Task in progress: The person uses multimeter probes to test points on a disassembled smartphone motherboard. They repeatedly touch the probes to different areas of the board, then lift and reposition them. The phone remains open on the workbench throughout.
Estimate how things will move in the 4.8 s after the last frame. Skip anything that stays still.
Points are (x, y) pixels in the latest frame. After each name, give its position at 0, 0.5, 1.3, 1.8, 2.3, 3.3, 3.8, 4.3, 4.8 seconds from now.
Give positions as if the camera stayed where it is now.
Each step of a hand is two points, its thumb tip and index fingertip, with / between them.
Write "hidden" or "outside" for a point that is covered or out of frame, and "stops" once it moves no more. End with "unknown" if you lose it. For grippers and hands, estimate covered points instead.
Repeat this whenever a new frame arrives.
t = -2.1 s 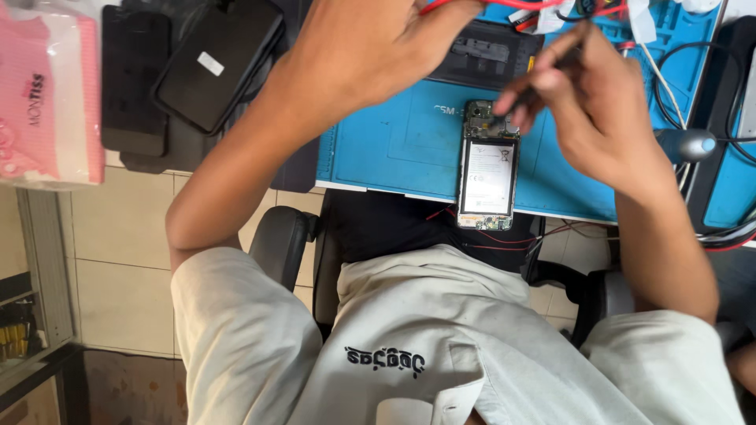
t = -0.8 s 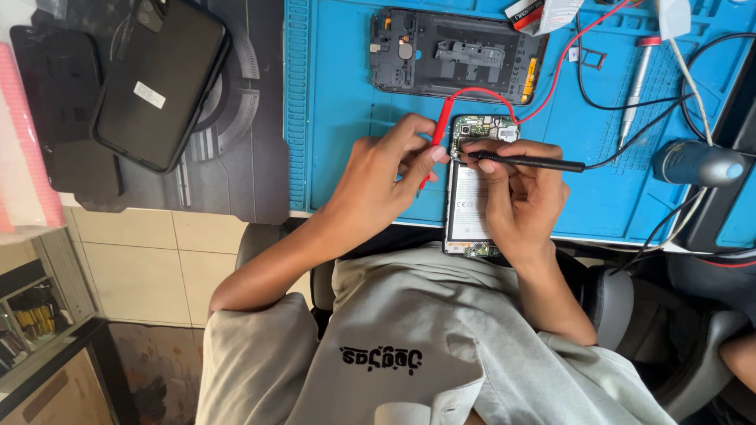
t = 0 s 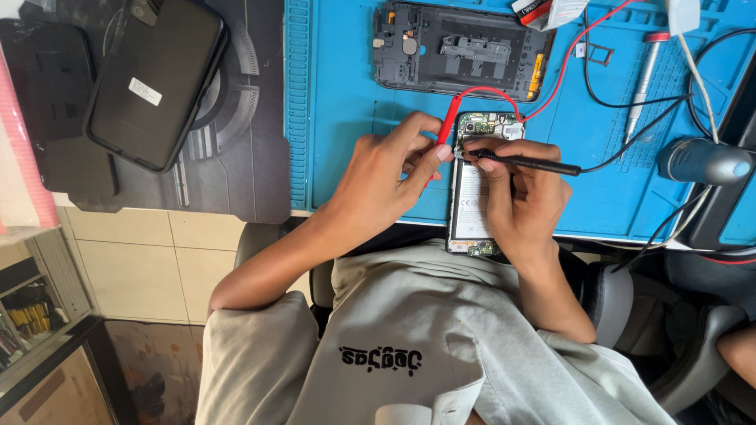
red multimeter probe: (446, 125) (433, 113) (434, 113) (435, 114) (449, 122) (448, 128) (449, 128) (437, 134) outside
black multimeter probe: (524, 162) (523, 164) (525, 163) (525, 164) (526, 164) (508, 165) (508, 166) (455, 177) outside
left hand: (447, 153)/(438, 136) (443, 122)/(434, 109) (448, 123)/(440, 108) (449, 125)/(440, 109) (456, 132)/(452, 121) (462, 143)/(453, 135) (462, 144)/(453, 136) (450, 158)/(444, 141) outside
right hand: (489, 154)/(504, 147) (485, 156)/(500, 149) (488, 155)/(501, 149) (488, 156)/(502, 149) (491, 156)/(503, 146) (485, 157)/(496, 150) (486, 158)/(496, 152) (448, 181)/(453, 164) (447, 386)/(432, 376)

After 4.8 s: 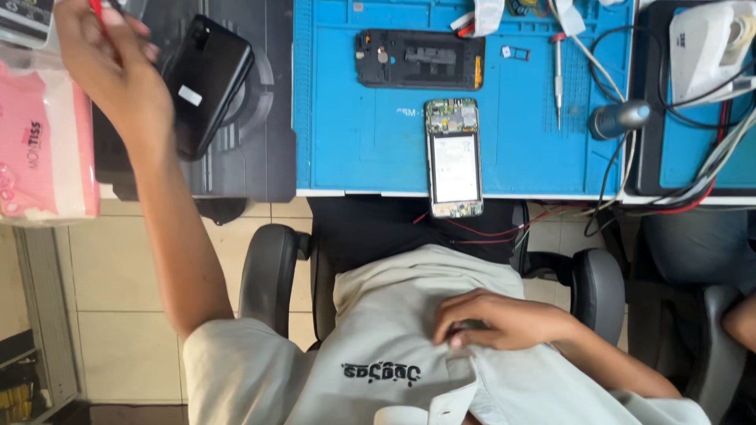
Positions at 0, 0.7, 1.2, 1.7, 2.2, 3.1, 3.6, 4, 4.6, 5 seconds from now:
red multimeter probe: (98, 12) (150, 48) stops
black multimeter probe: (117, 9) (140, 32) (156, 47) stops
opened smartphone with exposed motherboard and battery: (454, 158) (447, 162) (452, 145) (479, 113) (463, 102) (453, 97) (451, 98) (443, 101) (448, 99) (443, 93)
left hand: outside (421, 147)/(412, 121) (411, 127)/(421, 107) (432, 101)/(436, 60) (450, 109)/(422, 56) (440, 109)/(407, 66) (442, 113)/(409, 65) (438, 113)/(408, 63) (442, 107)/(397, 40) (432, 104)/(395, 40)
right hand: (454, 349)/(438, 344) (438, 200)/(492, 141) (452, 190)/(502, 135) (470, 156)/(518, 94) (456, 118)/(492, 64) (445, 105)/(484, 50) (450, 103)/(479, 53) (445, 102)/(471, 54) (453, 103)/(480, 55) (442, 111)/(495, 56)

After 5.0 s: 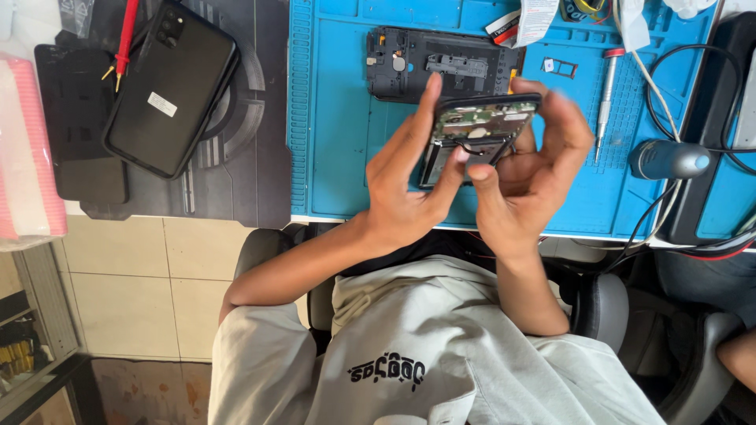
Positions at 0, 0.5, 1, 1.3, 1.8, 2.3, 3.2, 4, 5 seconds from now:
left hand: (462, 148)/(431, 79) (452, 158)/(436, 95) (453, 157)/(438, 100) (455, 157)/(438, 97) (456, 153)/(440, 98) (452, 153)/(443, 102) (450, 143)/(440, 91) (452, 146)/(444, 95) (450, 150)/(442, 103)
right hand: (475, 165)/(547, 106) (463, 158)/(473, 155) (458, 159)/(465, 154) (466, 157)/(470, 146) (462, 153)/(508, 150) (459, 153)/(510, 152) (471, 136)/(520, 94) (471, 142)/(515, 111) (469, 143)/(514, 116)

